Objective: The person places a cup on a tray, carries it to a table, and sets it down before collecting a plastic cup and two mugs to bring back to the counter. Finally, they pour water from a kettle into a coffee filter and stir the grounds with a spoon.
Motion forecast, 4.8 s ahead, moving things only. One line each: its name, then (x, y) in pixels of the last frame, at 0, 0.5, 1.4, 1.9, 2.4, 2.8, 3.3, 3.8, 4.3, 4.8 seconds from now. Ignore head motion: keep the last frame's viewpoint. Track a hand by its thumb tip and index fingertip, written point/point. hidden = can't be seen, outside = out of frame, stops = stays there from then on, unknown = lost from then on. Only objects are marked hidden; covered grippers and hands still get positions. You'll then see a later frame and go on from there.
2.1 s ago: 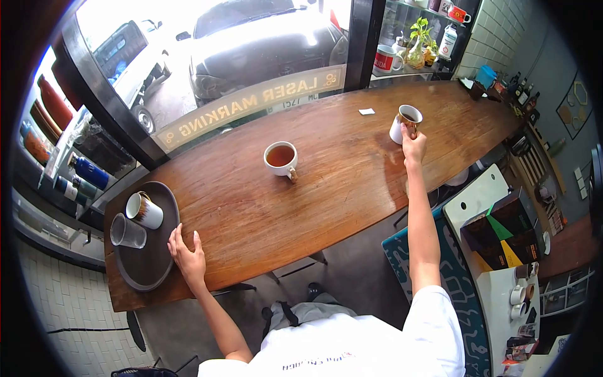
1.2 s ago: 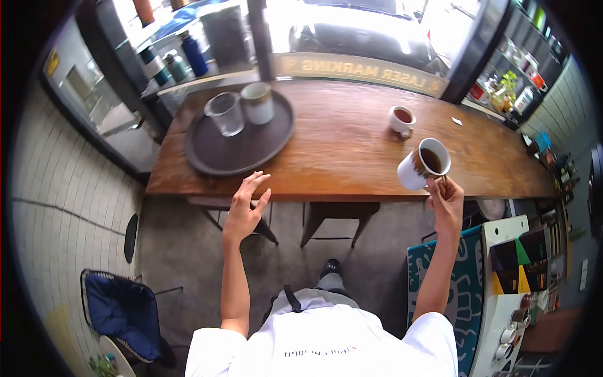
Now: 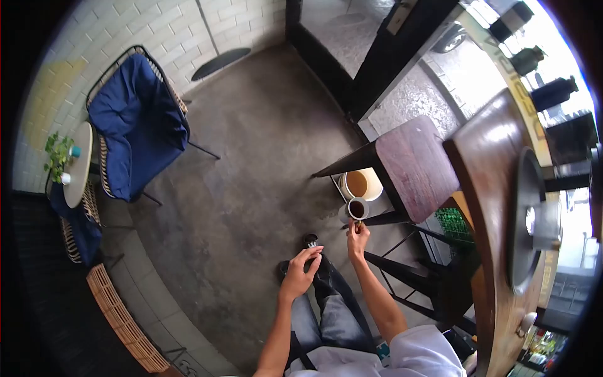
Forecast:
white mug with gold handle: (355, 210) (369, 189) (392, 189) (370, 189) (355, 206) (479, 267) (531, 274) (526, 246) (525, 239) (525, 239)
left hand: (320, 258)/(320, 248) (316, 248)/(317, 242) (308, 251)/(309, 247) (293, 264)/(295, 258) (267, 270)/(270, 262) (344, 252)/(348, 238) (512, 221)/(508, 186) (499, 177)/(496, 147) (496, 170)/(492, 150) (501, 166)/(496, 147)
right hand: (350, 218)/(353, 230) (366, 190)/(366, 198) (380, 185)/(381, 185) (373, 180)/(372, 186) (352, 220)/(348, 231) (480, 307)/(470, 325) (535, 289)/(520, 297) (534, 266)/(517, 273) (539, 273)/(527, 270) (532, 249)/(530, 251)

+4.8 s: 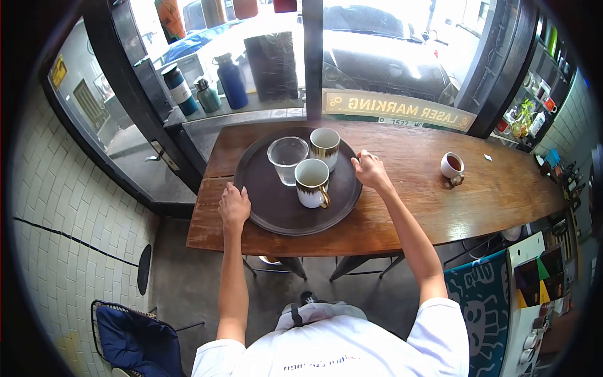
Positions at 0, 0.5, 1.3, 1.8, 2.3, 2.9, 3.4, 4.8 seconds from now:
white mug with gold handle: (312, 183) (315, 186) (304, 196) (259, 252) outside outside hidden hidden
white mug with gold handle: (324, 148) (325, 149) (309, 152) (243, 202) (178, 376) hidden hidden hidden
clear plastic cup: (288, 160) (289, 164) (269, 175) (208, 241) outside hidden hidden hidden
round dark serving tray: (298, 181) (297, 184) (282, 195) (236, 249) outside outside hidden hidden
left hand: (243, 190)/(232, 186) (239, 196)/(230, 192) (220, 207)/(222, 205) (177, 279)/(175, 274) outside unknown
right hand: (353, 158)/(360, 156) (349, 158)/(359, 160) (339, 156)/(347, 160) (289, 185)/(298, 189) (199, 316)/(207, 315) outside unknown

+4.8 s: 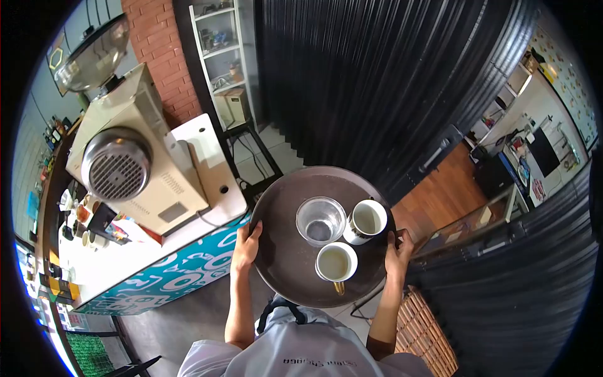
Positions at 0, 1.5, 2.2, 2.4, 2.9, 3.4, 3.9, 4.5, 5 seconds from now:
white mug with gold handle: (335, 263) (276, 76) (231, 60) (218, 60) (176, 79) (139, 107) (136, 120) stops
white mug with gold handle: (366, 221) (274, 55) (228, 46) (212, 47) (167, 69) (133, 96) (134, 107) stops
clear plastic cup: (320, 221) (256, 68) (215, 58) (201, 60) (161, 84) (128, 110) (128, 120) stops
round dark serving tray: (322, 237) (261, 73) (218, 63) (205, 64) (166, 86) (131, 113) (132, 121) stops
left hand: (259, 222)/(260, 224) (229, 78)/(232, 84) (194, 69)/(197, 73) (183, 73)/(187, 76) (149, 100)/(152, 101) (116, 127)/(117, 131) (116, 134)/(117, 138) stops
right hand: (390, 233)/(392, 237) (289, 59)/(292, 61) (242, 50)/(244, 51) (224, 50)/(227, 52) (176, 70)/(181, 71) (146, 96)/(147, 96) (147, 106)/(149, 106) stops

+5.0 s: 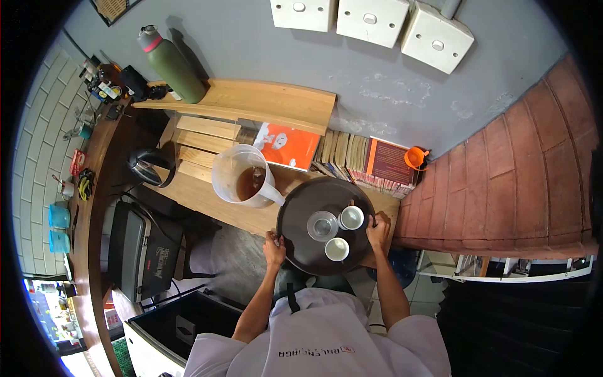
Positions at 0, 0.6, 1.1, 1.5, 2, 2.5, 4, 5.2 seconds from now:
white mug with gold handle: (336, 249) (336, 247) (336, 247) (336, 248) (336, 248) (338, 249) (288, 300) outside
clear plastic cup: (322, 225) (322, 224) (322, 224) (322, 225) (317, 224) (320, 226) (317, 228) outside
left hand: (281, 237)/(274, 232) (290, 244)/(274, 230) (327, 241)/(318, 212) (328, 240)/(321, 217) (323, 237)/(313, 213) (329, 238)/(317, 216) (322, 243)/(306, 220) (216, 361)/(201, 364)
right hand: (371, 215)/(374, 221) (373, 225)/(378, 222) (336, 265)/(343, 236) (329, 261)/(343, 235) (328, 258)/(341, 236) (331, 257)/(343, 238) (287, 318)/(282, 290) outside

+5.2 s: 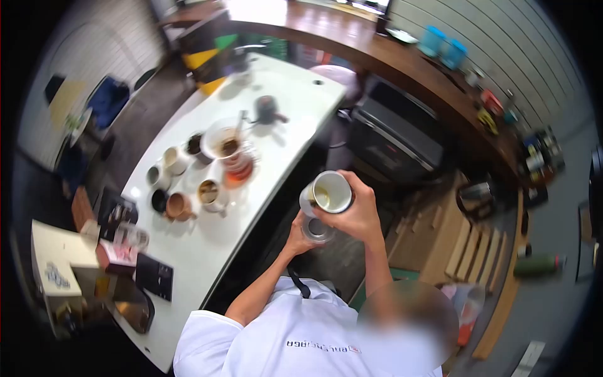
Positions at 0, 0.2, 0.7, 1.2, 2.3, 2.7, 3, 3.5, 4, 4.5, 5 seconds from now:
white mug with gold handle: (327, 194) (282, 162) (271, 136) (268, 133) (268, 133) hidden hidden hidden hidden hidden hidden
clear plastic cup: (318, 227) (286, 224) (263, 223) (267, 217) (476, 139) (480, 95) stops
left hand: (328, 241)/(318, 210) (299, 240)/(285, 209) (278, 238)/(261, 209) (281, 234)/(267, 203) (476, 151)/(483, 128) (481, 109)/(482, 90) (475, 103)/(472, 86) (482, 108)/(482, 94) (479, 195)/(481, 181) (450, 300)/(461, 295) (431, 308)/(441, 308)
right hand: (319, 207)/(333, 177) (273, 170)/(286, 148) (263, 143)/(274, 124) (261, 146)/(278, 123) (479, 211)/(479, 206) (482, 217)/(481, 215) (475, 226)/(474, 224) (460, 278)/(461, 276) (407, 360)/(401, 375) (410, 353)/(407, 371) (412, 366)/outside

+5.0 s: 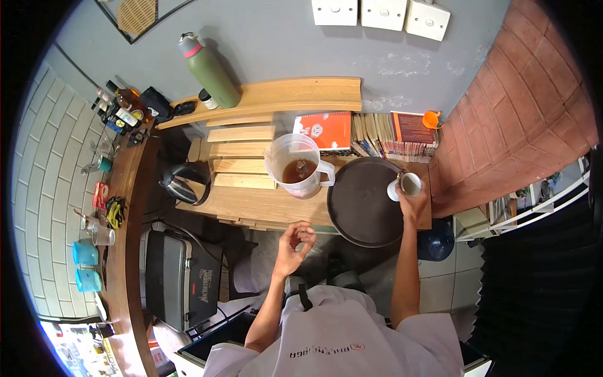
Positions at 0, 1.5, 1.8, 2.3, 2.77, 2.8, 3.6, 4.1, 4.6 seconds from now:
white mug with gold handle: (405, 187) (121, 283) (112, 280) (108, 279) stops
left hand: (314, 240)/(309, 224) (130, 283)/(117, 281) (117, 275)/(106, 278) (113, 273)/(105, 277) (113, 271)/(106, 274) (113, 271)/(106, 274) (132, 267)/(129, 269) (188, 221)/(188, 217) (320, 233)/(321, 228)
right hand: (396, 185)/(412, 178) (122, 300)/(107, 271) (113, 286)/(99, 260) (107, 240)/(98, 224) (115, 236)/(106, 220) (115, 236)/(107, 219) (140, 231)/(137, 213) (185, 171)/(189, 163) (310, 152)/(307, 143)

